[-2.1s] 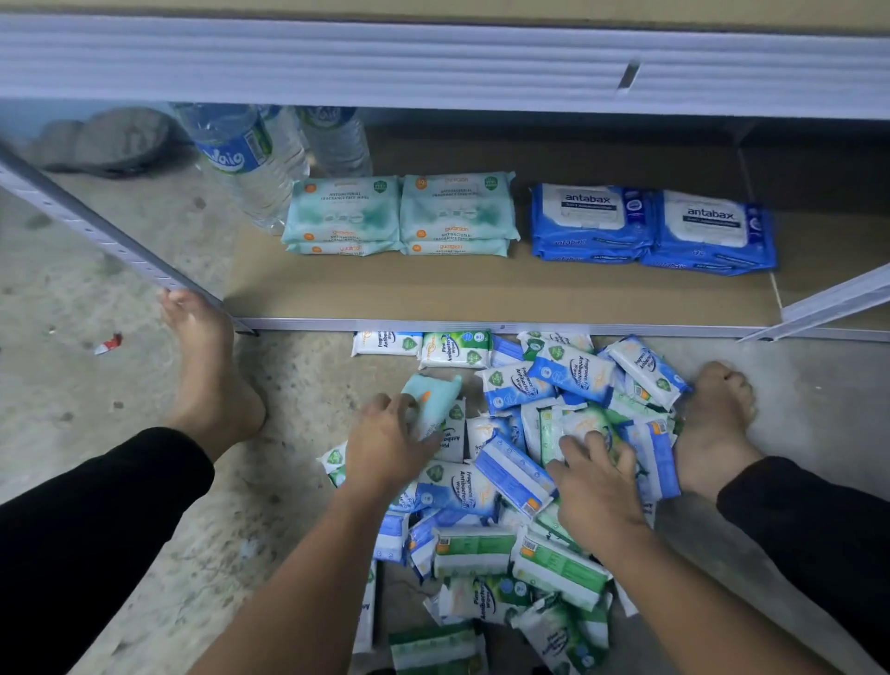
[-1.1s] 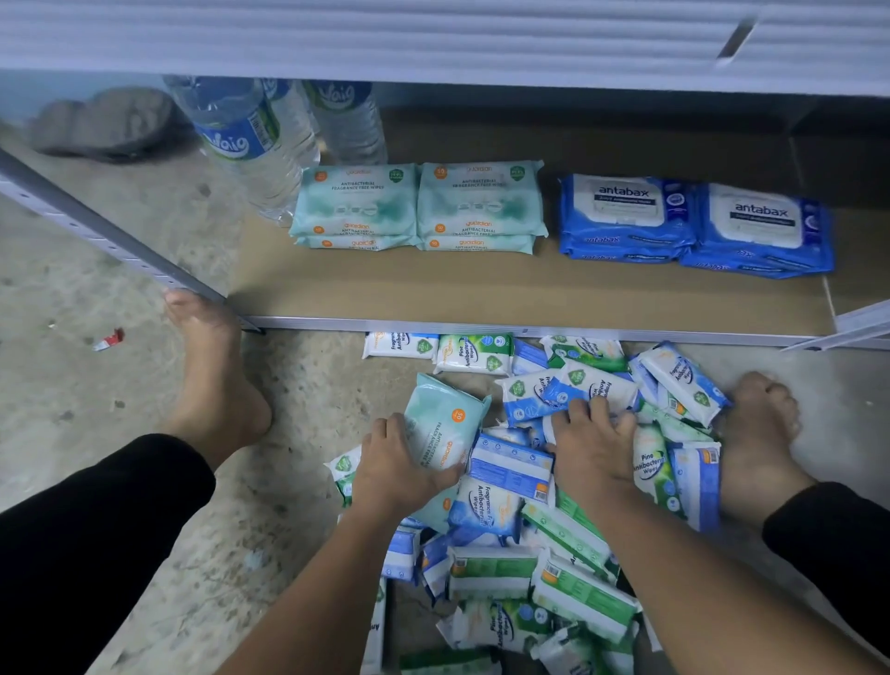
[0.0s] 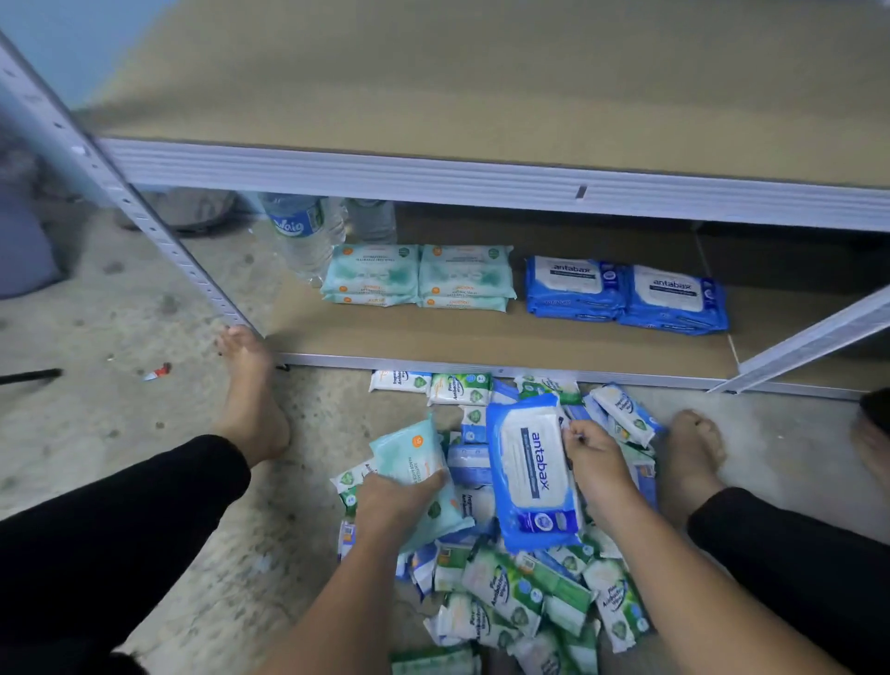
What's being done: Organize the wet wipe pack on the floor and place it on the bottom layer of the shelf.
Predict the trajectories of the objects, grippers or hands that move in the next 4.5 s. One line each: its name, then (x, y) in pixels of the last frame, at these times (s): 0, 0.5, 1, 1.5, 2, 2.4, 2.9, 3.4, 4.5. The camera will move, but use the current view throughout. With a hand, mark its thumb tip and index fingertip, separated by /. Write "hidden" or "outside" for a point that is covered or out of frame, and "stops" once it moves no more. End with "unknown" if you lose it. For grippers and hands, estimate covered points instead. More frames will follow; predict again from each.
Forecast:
large mint-green wipe pack: (420, 480) (442, 485) (443, 489) (459, 441) (472, 336) (468, 329) (471, 294) (474, 262) (465, 260)
large blue Antabax wipe pack: (534, 470) (527, 482) (527, 481) (563, 419) (559, 345) (571, 336) (585, 265) (569, 266) (577, 268)
left hand: (447, 472)/(412, 491) (415, 499)/(410, 458) (402, 504)/(457, 442) (452, 463)/(458, 397) (469, 367)/(461, 300) (471, 362)/(453, 304) unknown
right hand: (564, 430)/(556, 438) (524, 502)/(549, 463) (510, 518)/(565, 458) (549, 458)/(585, 409) (564, 371)/(570, 331) (580, 370)/(585, 326) (592, 292)/(585, 245) (585, 298)/(568, 240) (525, 540)/(517, 485)

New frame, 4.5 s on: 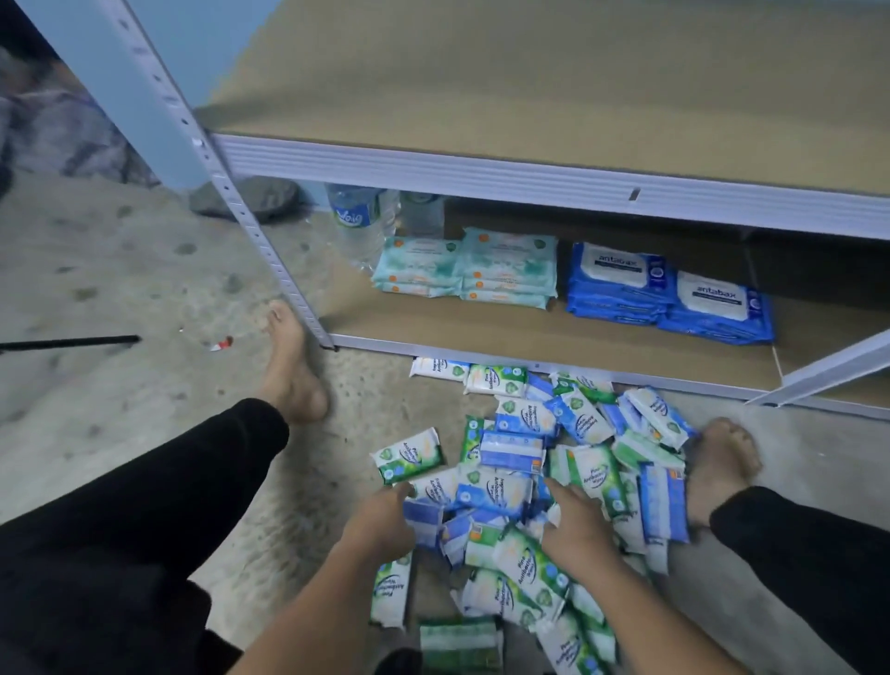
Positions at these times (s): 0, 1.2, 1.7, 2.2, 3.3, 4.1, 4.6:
small green-and-white wipe pack: (530, 568) (520, 559) (493, 462) (444, 385) (408, 305) stops
small green-and-white wipe pack: (598, 476) (605, 468) (587, 438) (530, 367) (465, 310) stops
left hand: (402, 529)/(409, 492) (525, 550)/(513, 517) (489, 445)/(487, 449) (442, 401)/(429, 365) (393, 293)/(384, 288) (390, 313)/(377, 303) (404, 468)/(403, 437)
right hand: (553, 524)/(548, 472) (610, 487)/(614, 489) (574, 457)/(611, 417) (532, 382)/(562, 362) (473, 317)/(489, 317) (484, 323)/(503, 321) (471, 430)/(485, 408)

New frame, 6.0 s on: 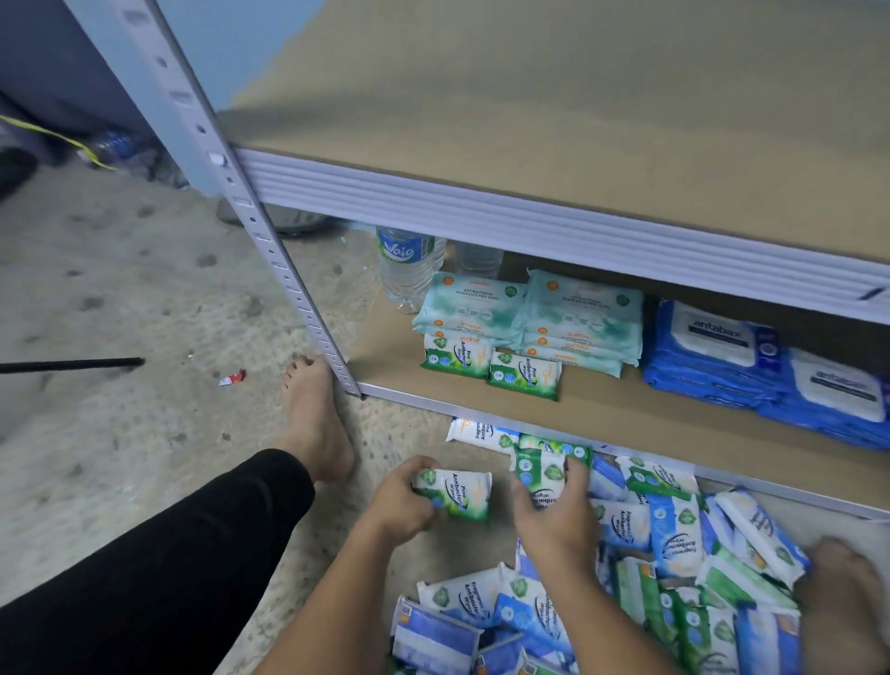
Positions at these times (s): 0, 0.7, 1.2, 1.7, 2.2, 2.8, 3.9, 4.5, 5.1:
small green-and-white wipe pack: (452, 493) (556, 514) (593, 472) (539, 365) (525, 367) stops
small green-and-white wipe pack: (541, 476) (770, 605) (790, 545) (660, 396) (603, 382) (598, 385) (606, 388) stops
small green-and-white wipe pack: (553, 450) (553, 450) (553, 450) (553, 450) (553, 450) (553, 450) (563, 470) (545, 461) (556, 493)
small green-and-white wipe pack: (658, 477) (658, 477) (658, 477) (658, 477) hidden hidden (660, 474) (684, 472) (740, 509)
left hand: (433, 520)/(441, 483) (544, 529)/(509, 464) (575, 460)/(552, 407) (528, 350)/(505, 335) (515, 356)/(487, 343) (513, 361)/(497, 353) (556, 496)/(544, 447) (551, 475)/(542, 438) (607, 537)/(574, 464)
right hand: (517, 479)/(562, 461) (800, 562)/(856, 572) (814, 532)/(833, 523) (676, 399)/(691, 400) (614, 388)/(629, 390) (598, 396)/(614, 396) (669, 470)/(695, 498) (682, 458)/(709, 440) (760, 482)/(782, 441)

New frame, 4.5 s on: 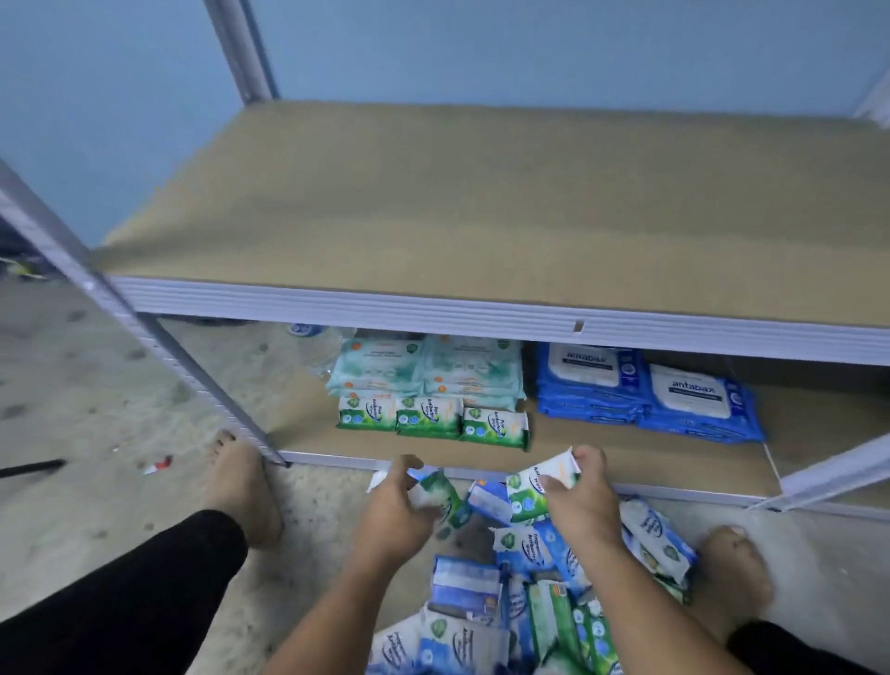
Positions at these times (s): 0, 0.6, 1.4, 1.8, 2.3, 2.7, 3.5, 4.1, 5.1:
small green-and-white wipe pack: (435, 497) (391, 520) (351, 400) (366, 404) stops
small green-and-white wipe pack: (542, 486) (517, 497) (484, 413) (499, 419) stops
small blue-and-white wipe pack: (463, 644) (463, 644) (463, 644) (463, 644) (463, 644) (463, 644) (463, 644) (458, 643) (561, 626)
left hand: (438, 509)/(428, 476) (413, 544)/(408, 490) (337, 390)/(326, 390) (345, 392)/(343, 391) (348, 399)/(338, 390) (362, 404)/(350, 391) (338, 663)/outside (369, 655)/outside outside
right hand: (547, 475)/(566, 455) (539, 479)/(557, 444) (495, 408)/(513, 392) (519, 415)/(531, 401) (509, 411)/(523, 401) (510, 413)/(526, 407) (534, 670)/(549, 642) outside/(487, 616) (573, 653)/(588, 604)

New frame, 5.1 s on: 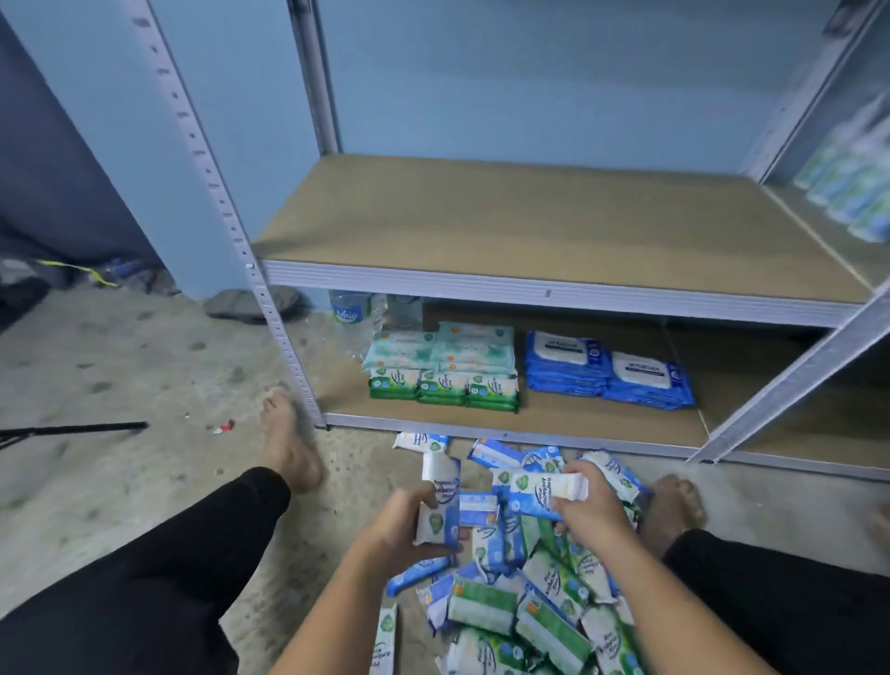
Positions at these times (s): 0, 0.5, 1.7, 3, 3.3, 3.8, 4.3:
small blue-and-white wipe pack: (438, 501) (502, 453) (565, 399) stops
small blue-and-white wipe pack: (542, 491) (606, 431) (613, 412) stops
small blue-and-white wipe pack: (553, 483) (553, 483) (553, 483) (553, 483) (556, 485) (556, 483) (544, 426)
small blue-and-white wipe pack: (616, 476) (616, 476) (616, 476) (616, 476) (608, 463) (607, 461) (627, 424)
left hand: (436, 508)/(456, 506) (498, 467)/(504, 445) (561, 394)/(550, 384) (543, 443)/(547, 432) (534, 483)/(559, 452) (541, 467)/(561, 455) (534, 441)/(540, 409)
right hand: (549, 500)/(559, 471) (642, 434)/(646, 423) (633, 411)/(638, 405) (628, 445)/(628, 441) (612, 464)/(617, 457) (613, 469)/(621, 468) (617, 442)/(636, 426)

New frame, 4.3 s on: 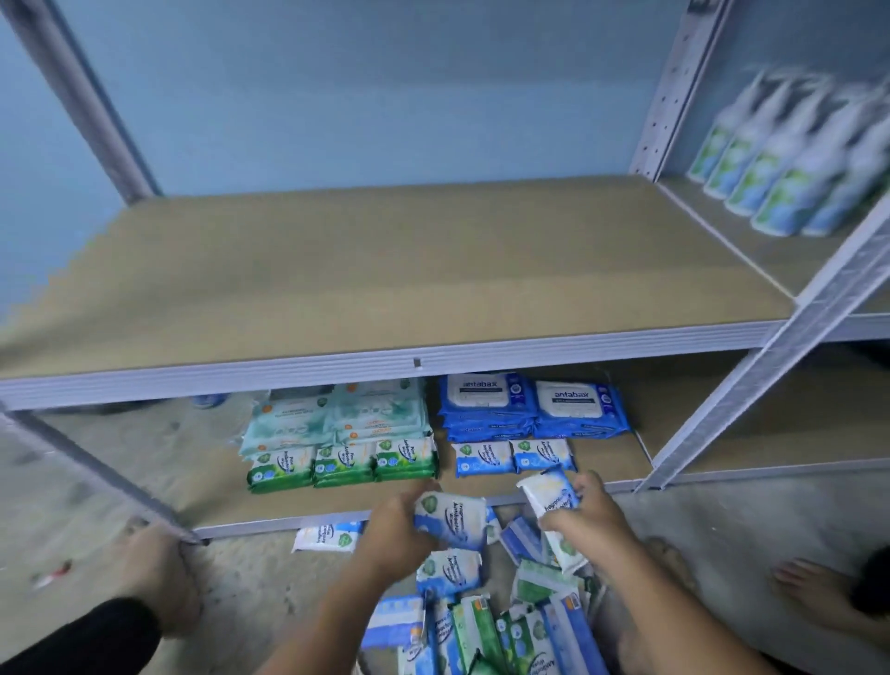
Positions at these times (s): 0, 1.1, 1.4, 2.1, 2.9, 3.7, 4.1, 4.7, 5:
small blue-and-white wipe pack: (452, 519) (541, 449) (538, 441) (543, 442) stops
small blue-and-white wipe pack: (551, 495) (648, 438) (640, 432) (603, 444) stops
small blue-and-white wipe pack: (394, 622) hidden hidden hidden hidden (416, 621) (404, 628) (404, 628) (404, 620)
left hand: (440, 545)/(443, 499) (519, 452)/(510, 423) (526, 444)/(516, 421) (532, 444)/(523, 425) (528, 443)/(518, 424) (418, 600)/(412, 566) (394, 656)/(389, 582) (394, 645)/(390, 577) (385, 636)/(386, 575)
right hand: (540, 527)/(562, 497) (654, 441)/(680, 425) (640, 426)/(673, 424) (606, 442)/(632, 439) (604, 449)/(622, 451) (563, 612)/(572, 597) (547, 637)/(578, 602) (544, 635)/(587, 607) (555, 641)/(581, 623)

